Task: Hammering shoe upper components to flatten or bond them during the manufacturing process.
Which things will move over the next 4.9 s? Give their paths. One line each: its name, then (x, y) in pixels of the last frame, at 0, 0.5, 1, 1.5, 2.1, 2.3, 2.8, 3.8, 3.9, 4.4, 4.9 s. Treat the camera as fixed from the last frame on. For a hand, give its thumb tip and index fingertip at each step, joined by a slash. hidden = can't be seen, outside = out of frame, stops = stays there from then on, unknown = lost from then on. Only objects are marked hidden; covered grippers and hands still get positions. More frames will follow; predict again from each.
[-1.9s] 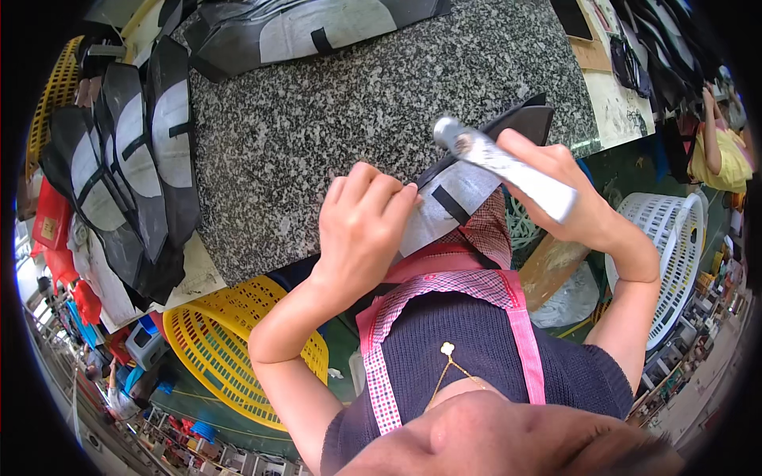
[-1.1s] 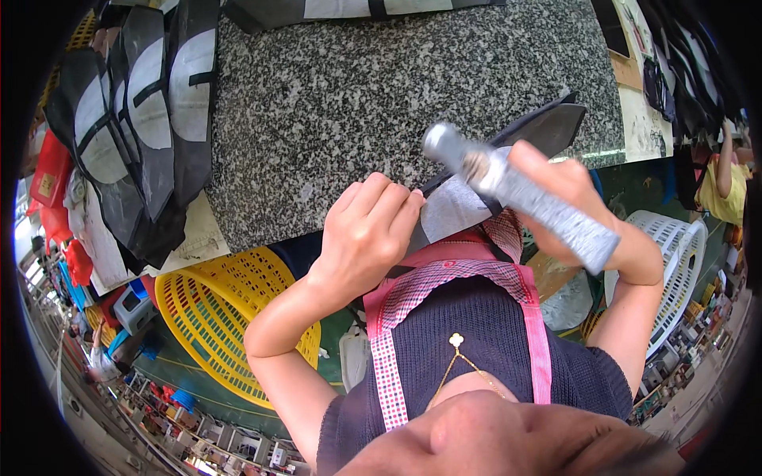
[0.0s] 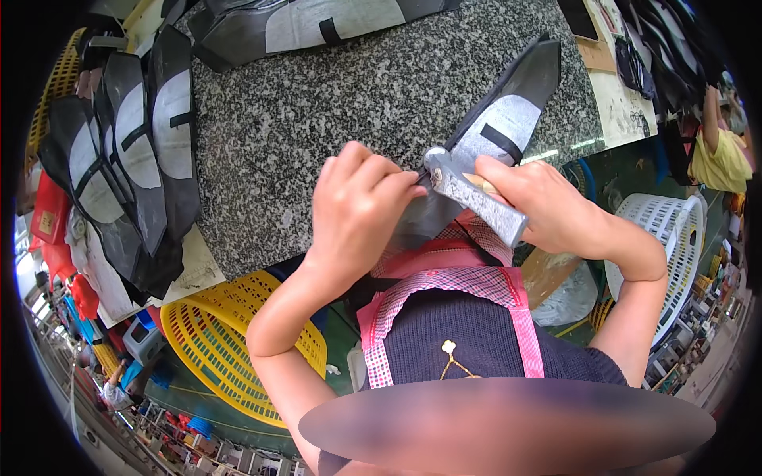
metal hammer with wooden handle: (472, 194) (475, 168) (469, 184) (461, 198) (522, 107) (633, 70) outside outside (554, 20) (523, 164) (522, 142)
black and grey shoe upper piece: (494, 140) (484, 137) (485, 134) (489, 134) (475, 144) (213, 37) (142, 133) stops
black and grey shoe upper piece: hidden hidden hidden hidden hidden hidden (325, 20) (375, 229) (389, 215) (397, 212) (396, 207)
left hand: (411, 194)/(411, 177) (400, 203)/(397, 189) (397, 206)/(387, 199) (397, 214)/(390, 207) (423, 202)/(443, 166) (192, 183)/(166, 152) (318, 39)/(299, 28) (419, 180)/(415, 159) (442, 176)/(442, 155) (450, 149)/(452, 131) (444, 159)/(457, 141)
right hand: (488, 193)/(488, 172) (486, 186)/(481, 170) (472, 201)/(463, 175) (458, 208)/(464, 188) (534, 134)/(499, 113) (648, 68)/(600, 68) outside outside/(498, 1) (554, 34)/(526, 53) (530, 181)/(528, 173) (533, 159)/(536, 153)

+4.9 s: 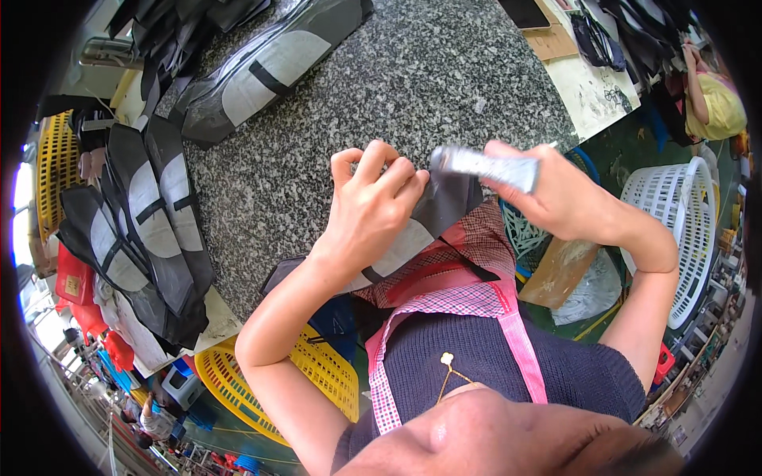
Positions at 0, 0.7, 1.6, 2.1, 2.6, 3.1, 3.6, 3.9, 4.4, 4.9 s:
metal hammer with wooden handle: (480, 165) (491, 174) (459, 203) (447, 215) (497, 151) (504, 165) (469, 169) (452, 197) (452, 186) (414, 256)
black and grey shoe upper piece: (375, 250) (379, 250) (376, 270) (377, 275) (417, 221) (420, 223) (418, 232) stops
left hand: (412, 197)/(421, 177) (409, 210)/(417, 191) (397, 234)/(394, 226) (384, 253)/(386, 243) (421, 183)/(420, 177) (412, 210)/(417, 187) (387, 231)/(391, 213) (384, 237)/(394, 217) (374, 250)/(377, 233) (364, 264)/(365, 248)
right hand: (493, 181)/(498, 173) (486, 197)/(484, 179) (465, 220)/(467, 203) (455, 227)/(457, 207) (495, 176)/(489, 153) (497, 188)/(488, 163) (473, 186)/(479, 174) (471, 203)/(464, 186) (456, 208)/(447, 198) (430, 251)/(430, 233)

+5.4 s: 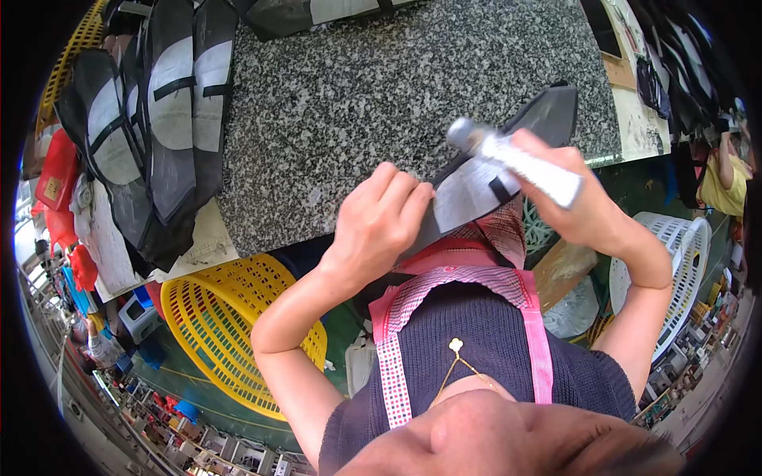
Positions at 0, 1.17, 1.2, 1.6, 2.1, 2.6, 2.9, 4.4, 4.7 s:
metal hammer with wooden handle: (510, 158) (501, 195) (493, 206) (508, 194) (497, 192) (478, 191) (480, 160) outside outside
black and grey shoe upper piece: (488, 184) (526, 148) (526, 147) (526, 150) (525, 150) (521, 148) (520, 143) (153, 106) (153, 106)
black and grey shoe upper piece: hidden hidden hidden hidden hidden hidden hidden (320, 15) (387, 229)
left hand: (420, 207)/(430, 190) (433, 202)/(431, 185) (432, 201)/(427, 184) (424, 207)/(421, 197) (420, 215)/(420, 200) (460, 238)/(465, 210) (469, 221)/(481, 190) (304, 3)/outside (451, 188)/(445, 168)
right hand: (520, 188)/(512, 170) (515, 202)/(516, 182) (509, 208)/(509, 189) (509, 212)/(506, 191) (499, 214)/(496, 190) (489, 202)/(496, 185) (499, 181)/(490, 161) outside outside

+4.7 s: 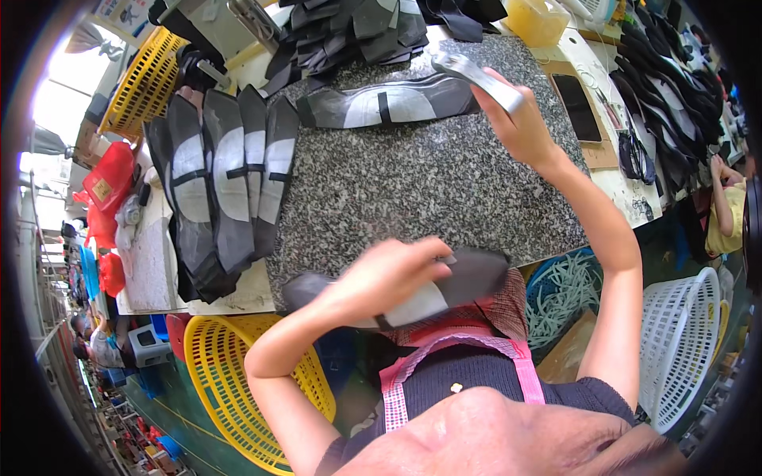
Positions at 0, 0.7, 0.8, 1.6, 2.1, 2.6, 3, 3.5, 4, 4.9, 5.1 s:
metal hammer with wooden handle: (482, 86) (535, 249) (533, 242) (541, 224) (514, 237) (519, 250) (508, 251) (527, 231) (526, 243) (501, 241) (482, 273)
black and grey shoe upper piece: (393, 297) (429, 284) (429, 283) (431, 285) (428, 287) (423, 292) (426, 293) (471, 256) (472, 262) (465, 268) (475, 262)
left hand: (441, 268)/(438, 254) (474, 236)/(477, 223) (473, 236)/(478, 226) (466, 248)/(471, 240) (461, 257)/(464, 247) (449, 271)/(456, 263) (439, 275)/(447, 268) (483, 226)/(486, 218) (459, 255)/(472, 238) (432, 279)/(439, 260) (427, 279)/(433, 264)
right hand: (473, 96)/(467, 90) (536, 260)/(533, 256) (538, 255)/(534, 250) (532, 244)/(528, 236) (519, 253)/(520, 240) (512, 263)/(517, 252) (510, 269)/(505, 252) (532, 242)/(534, 229) (531, 248)/(524, 228) (500, 261)/(502, 245) (488, 278)/(489, 260)

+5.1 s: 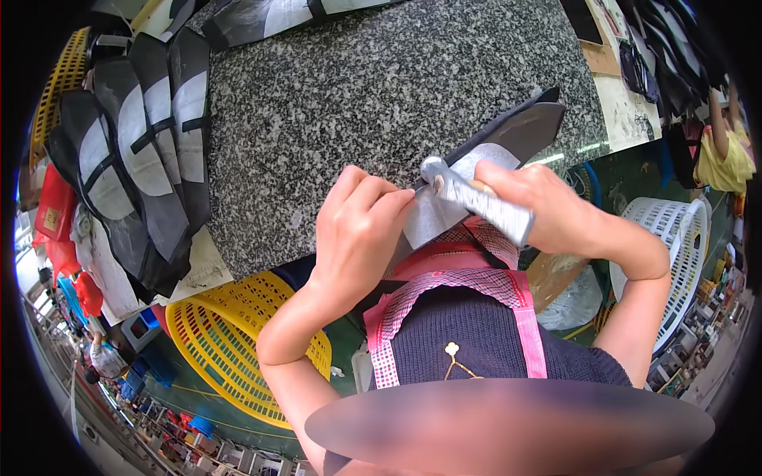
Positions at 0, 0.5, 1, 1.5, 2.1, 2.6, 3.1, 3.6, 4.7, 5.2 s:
metal hammer with wooden handle: (473, 199) (467, 182) (510, 169) (522, 162) (487, 191) (489, 187) (469, 192) (474, 206) (563, 80) (513, 34)
black and grey shoe upper piece: (462, 184) (449, 200) (501, 144) (505, 148) (507, 143) (504, 140) (504, 140) (505, 138) (128, 152) (128, 152)
black and grey shoe upper piece: (314, 7) (314, 7) (314, 7) (314, 7) hidden hidden hidden hidden (300, 8) (389, 117)
stack of black and grey shoe uppers: (316, 10) (316, 10) (316, 10) (316, 10) hidden hidden hidden hidden (309, 13) (397, 105)
left hand: (403, 212)/(408, 192) (385, 228)/(391, 208) (446, 181)/(448, 166) (432, 198)/(438, 178) (415, 205)/(407, 192) (415, 210)/(411, 203) (411, 217)/(409, 204) (462, 233)/(468, 203) outside (477, 131)/(468, 115)
right hand: (481, 205)/(480, 182) (471, 197)/(472, 179) (522, 181)/(521, 160) (516, 187)/(523, 169) (491, 214)/(493, 190) (500, 209)/(491, 184) (475, 206)/(478, 188) (479, 214)/(477, 193) (568, 56)/(551, 78) (503, 56)/(499, 52)

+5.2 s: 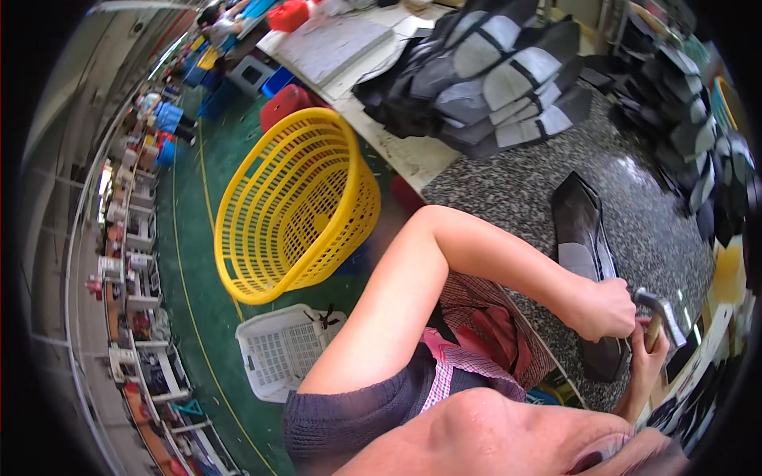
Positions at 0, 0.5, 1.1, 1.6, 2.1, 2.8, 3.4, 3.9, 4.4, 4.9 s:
metal hammer with wooden handle: (655, 327) (651, 309) (660, 291) (644, 363) (617, 414) (610, 380) (613, 389) (600, 374) (574, 372) (569, 368)
black and grey shoe upper piece: (589, 280) (586, 260) (547, 101) (550, 320) (570, 325) (568, 325) (564, 327) (557, 327) (549, 327) (547, 333)
stack of black and grey shoe uppers: (592, 280) (594, 260) (623, 236) stops
left hand: (591, 339)/(599, 328) (597, 316)/(597, 312) (561, 84)/(531, 57) (572, 347)/(577, 342) (583, 342)/(595, 340) (582, 338)/(590, 337) (575, 336)/(583, 338) (563, 334)/(573, 335) (554, 330)/(566, 332) (548, 326)/(559, 328)
right hand: (639, 329)/(640, 326) (631, 310)/(631, 319) (663, 289)/(666, 289) (631, 365)/(633, 356) (608, 422)/(606, 405) (604, 387)/(605, 383) (602, 389)/(603, 382) (591, 384)/(597, 380) (572, 381)/(583, 378) (571, 381)/(582, 371)

